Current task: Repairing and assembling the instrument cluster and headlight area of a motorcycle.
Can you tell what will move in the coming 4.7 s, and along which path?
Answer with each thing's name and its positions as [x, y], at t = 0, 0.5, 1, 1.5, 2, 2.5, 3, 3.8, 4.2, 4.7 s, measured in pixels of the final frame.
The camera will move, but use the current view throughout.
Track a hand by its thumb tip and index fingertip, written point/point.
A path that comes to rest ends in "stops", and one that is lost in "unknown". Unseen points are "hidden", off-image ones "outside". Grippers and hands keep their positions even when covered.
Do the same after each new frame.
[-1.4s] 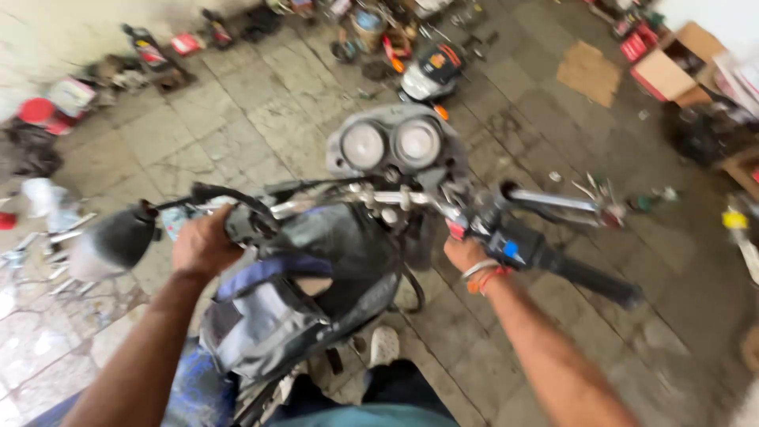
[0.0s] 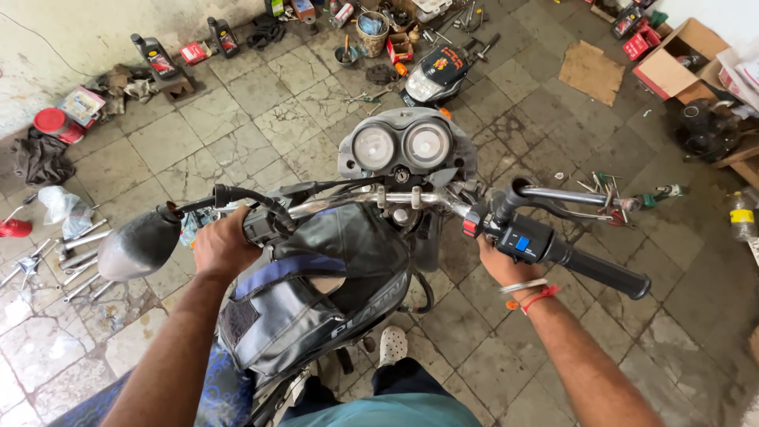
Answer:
motorcycle handlebar with gauges: [398, 198] [400, 196] [404, 197] [404, 194] [397, 198] [398, 199] [403, 197] [471, 163] [471, 163] [455, 142]
screwdriver with dark green handle: hidden hidden hidden hidden hidden hidden hidden [550, 283] [609, 218] [583, 195]
left hand: [258, 241]/[252, 219] [259, 239]/[252, 217] [262, 238]/[254, 214] [262, 240]/[255, 215] [254, 244]/[247, 217] [257, 239]/[247, 222] [259, 235]/[254, 215] [294, 273]/[273, 246] [496, 288]/[484, 281] [548, 237]/[516, 250]
right hand: [480, 232]/[491, 237] [489, 231]/[497, 227] [497, 242]/[504, 232] [487, 244]/[494, 229] [495, 238]/[505, 241] [495, 230]/[503, 230] [482, 232]/[490, 235] [544, 285]/[544, 282] [611, 236]/[604, 233] [598, 207]/[589, 207]

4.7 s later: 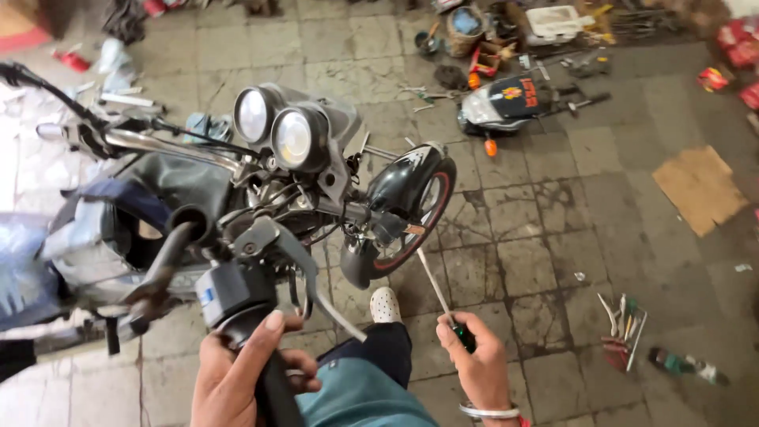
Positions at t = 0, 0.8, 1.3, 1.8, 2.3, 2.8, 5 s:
motorcycle handlebar with gauges: [228, 172] [230, 203] [335, 260] [315, 294] [301, 302] [279, 310] [284, 285]
screwdriver with dark green handle: [445, 304] [389, 234] [390, 240] [360, 223] [340, 237] [340, 243] [378, 264]
left hand: [269, 320]/[265, 312] outside outside [361, 395]/[378, 397] outside/[341, 412] outside/[329, 423] outside/[257, 407]
right hand: [444, 325]/[444, 319] [418, 258]/[399, 236] [403, 256]/[394, 238] [370, 252]/[373, 242] [355, 256]/[350, 248] [353, 258]/[343, 249] [386, 281]/[381, 264]

